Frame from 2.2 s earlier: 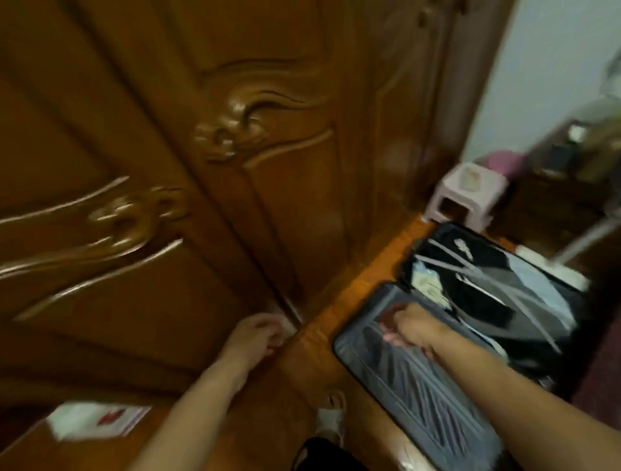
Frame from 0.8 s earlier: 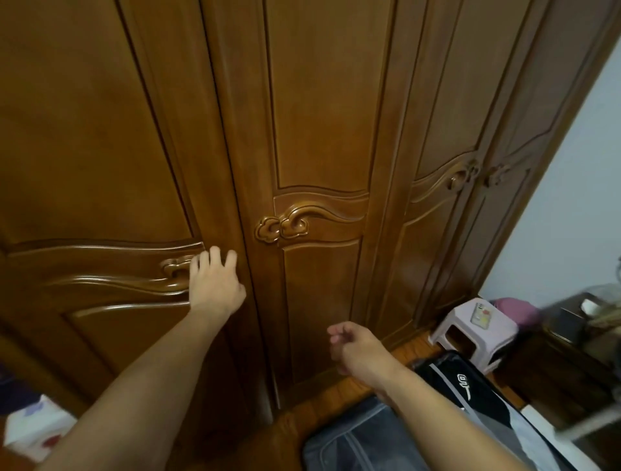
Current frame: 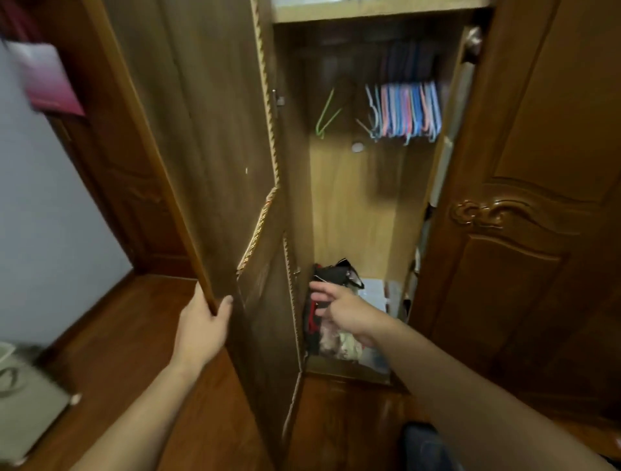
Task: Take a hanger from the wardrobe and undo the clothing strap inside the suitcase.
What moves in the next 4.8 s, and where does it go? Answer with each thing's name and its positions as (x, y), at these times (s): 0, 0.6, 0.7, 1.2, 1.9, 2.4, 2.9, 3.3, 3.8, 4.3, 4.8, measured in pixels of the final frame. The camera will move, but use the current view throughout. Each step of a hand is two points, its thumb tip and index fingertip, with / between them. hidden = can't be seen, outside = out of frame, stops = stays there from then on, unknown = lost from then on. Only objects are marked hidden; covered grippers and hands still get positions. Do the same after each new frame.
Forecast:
wooden wardrobe door: (223, 194) (206, 197) (199, 107) (199, 107) (199, 107) (199, 107) (199, 107) hidden hidden hidden hidden
green wire hanger: (327, 115) (327, 115) (327, 115) (327, 115) (336, 96) (315, 108) (444, 317) outside outside outside outside
left hand: (231, 294)/(220, 270) (255, 330)/(236, 347) (300, 297)/(285, 311) (343, 142)/(332, 139) (325, 110)/(328, 113) (333, 146)/(331, 140) (403, 332)/(415, 333) outside outside (504, 470)/outside outside
right hand: (328, 314)/(309, 285) (337, 263)/(321, 246) (353, 247)/(334, 231) (391, 160)/(378, 150) (384, 133)/(373, 124) (378, 150)/(369, 144) (464, 350)/(457, 348) outside outside outside outside

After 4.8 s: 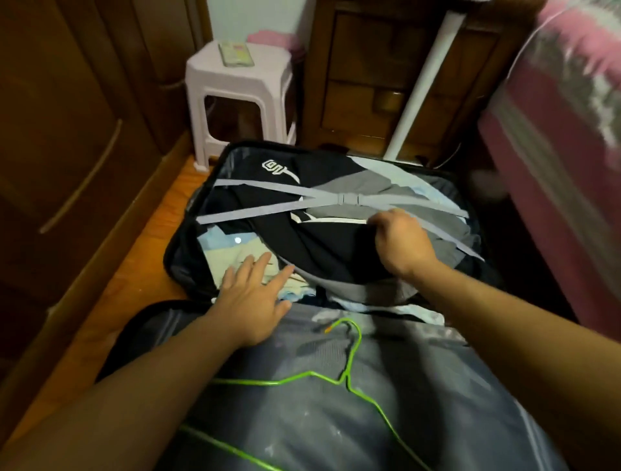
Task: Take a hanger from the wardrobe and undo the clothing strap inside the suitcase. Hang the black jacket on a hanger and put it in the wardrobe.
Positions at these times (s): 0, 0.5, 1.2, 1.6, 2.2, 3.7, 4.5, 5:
gray suitcase strap half: (281, 198) (281, 198) (274, 212) (270, 213) (270, 214) (227, 228) stops
gray suitcase strap half: (422, 211) (423, 219) (418, 223) (419, 223) (427, 224) (488, 236) stops
black and gray hooded jacket: (340, 223) (340, 223) (340, 223) (340, 223) (340, 223) (353, 223) (396, 282) (434, 299)
left hand: (294, 296)/(289, 261) (298, 246)/(296, 247) (348, 230)/(346, 218) (341, 222)/(342, 226) (338, 219)/(345, 220) (276, 319)/(287, 290) (284, 312)/(277, 289) (271, 282)/(279, 229)
right hand: (384, 232)/(370, 226) (354, 221)/(356, 215) (359, 230)/(352, 212) (359, 224)/(351, 225) (363, 216)/(358, 218) (389, 284)/(372, 250) (375, 359)/(380, 309) (572, 325)/(577, 330)

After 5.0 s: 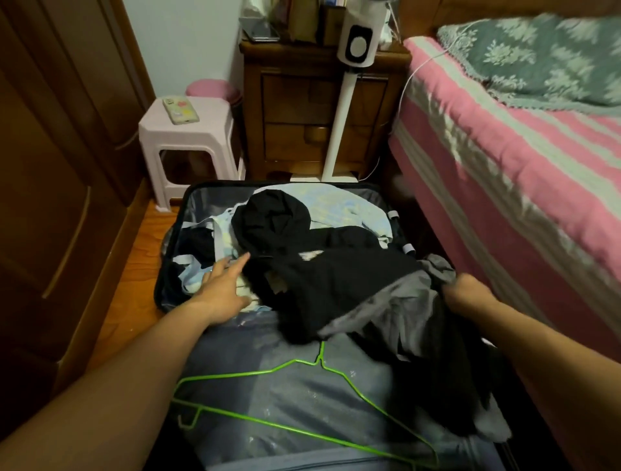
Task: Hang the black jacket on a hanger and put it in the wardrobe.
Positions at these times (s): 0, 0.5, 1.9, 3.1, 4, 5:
green wire hanger: (310, 393) (310, 393) (310, 393) (287, 396) (402, 154) outside
black and gray hooded jacket: (364, 286) (349, 282) (375, 304) (391, 309) hidden hidden
left hand: (248, 298)/(247, 257) (259, 309)/(261, 279) (318, 287)/(324, 277) (270, 367)/(266, 367) unknown
right hand: (443, 286)/(449, 288) (348, 333)/(343, 308) (452, 318)/(446, 304) (442, 272)/(433, 282) unknown

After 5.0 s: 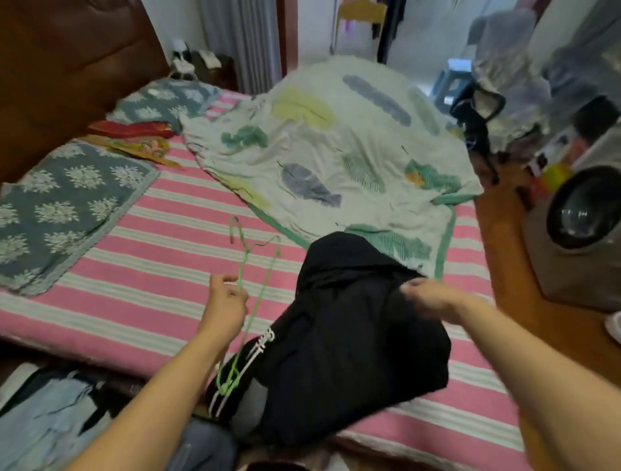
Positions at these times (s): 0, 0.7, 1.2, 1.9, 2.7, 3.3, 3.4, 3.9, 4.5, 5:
green wire hanger: (244, 296) (440, 338) (433, 343) (360, 280) (353, 270) (333, 237) (328, 238) (252, 304) (209, 283) (301, 167)
black and gray hooded jacket: (340, 340) (348, 325) (350, 326) (339, 327) (302, 296) (290, 293) (292, 296) (270, 328) (216, 332) (289, 223)
left hand: (240, 298)/(242, 282) (325, 336)/(316, 336) (299, 299)/(296, 303) (293, 206)/(297, 214) (304, 141)/(311, 156) (298, 195)/(289, 199) (308, 213)/(295, 219) (206, 274)/(218, 266) (142, 247)/(167, 236) (236, 99)/(237, 99)
right hand: (400, 294)/(398, 295) (441, 310)/(432, 314) (434, 323)/(426, 314) (389, 248)/(396, 261) (353, 224)/(369, 243) (335, 206)/(334, 225) (317, 214)/(317, 226) (299, 315)/(300, 294) (267, 355)/(276, 351) (470, 127)/(472, 140)

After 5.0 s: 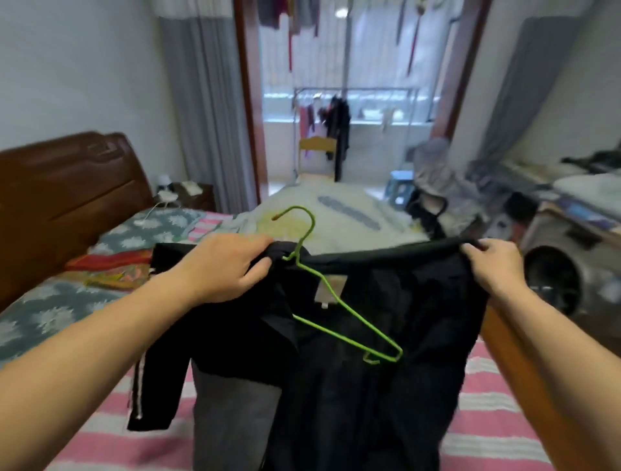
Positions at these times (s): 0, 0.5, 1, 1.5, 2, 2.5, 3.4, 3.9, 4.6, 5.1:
green wire hanger: (315, 296) (387, 249) (371, 234) (347, 230) (390, 247) (370, 247) (365, 336) stops
black and gray hooded jacket: (320, 364) (372, 318) (362, 334) (353, 355) (387, 374) (380, 374) (368, 416) (379, 412) (392, 402) (388, 409)
left hand: (268, 259)/(265, 256) (364, 240)/(357, 252) (351, 229)/(357, 224) (349, 248)/(353, 238) (333, 272)/(332, 269) (350, 251)/(343, 242) outside outside (372, 459)/(370, 444) (376, 463)/(371, 449)
right hand: (458, 250)/(462, 260) (467, 195)/(459, 214) (431, 260)/(435, 233) (371, 251)/(367, 251) (438, 248)/(434, 256) (387, 247)/(394, 236) outside outside outside/(390, 465) (394, 469)/(392, 467)

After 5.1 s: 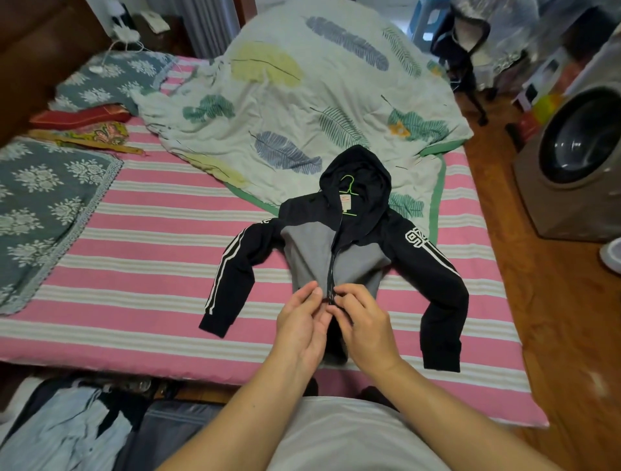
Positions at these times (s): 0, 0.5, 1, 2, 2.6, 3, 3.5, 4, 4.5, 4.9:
black and gray hooded jacket: (340, 253) (335, 254) (333, 254) (333, 255) (331, 253) (331, 255) (331, 255) (322, 256) (325, 253) (340, 243)
left hand: (322, 295)/(320, 285) (319, 293)/(316, 286) (318, 293)/(315, 287) (322, 296)/(319, 288) (320, 295)/(317, 288) (322, 297)/(318, 291) (314, 305)/(315, 298) (294, 320)/(290, 312) (275, 337)/(269, 333) (334, 275)/(329, 284)
right hand: (334, 300)/(336, 299) (330, 307)/(335, 308) (331, 308)/(335, 308) (332, 308)/(336, 309) (329, 305)/(333, 308) (329, 302)/(337, 307) (326, 310)/(339, 311) (298, 306)/(303, 310) (338, 261)/(342, 263) (337, 261)/(340, 263)

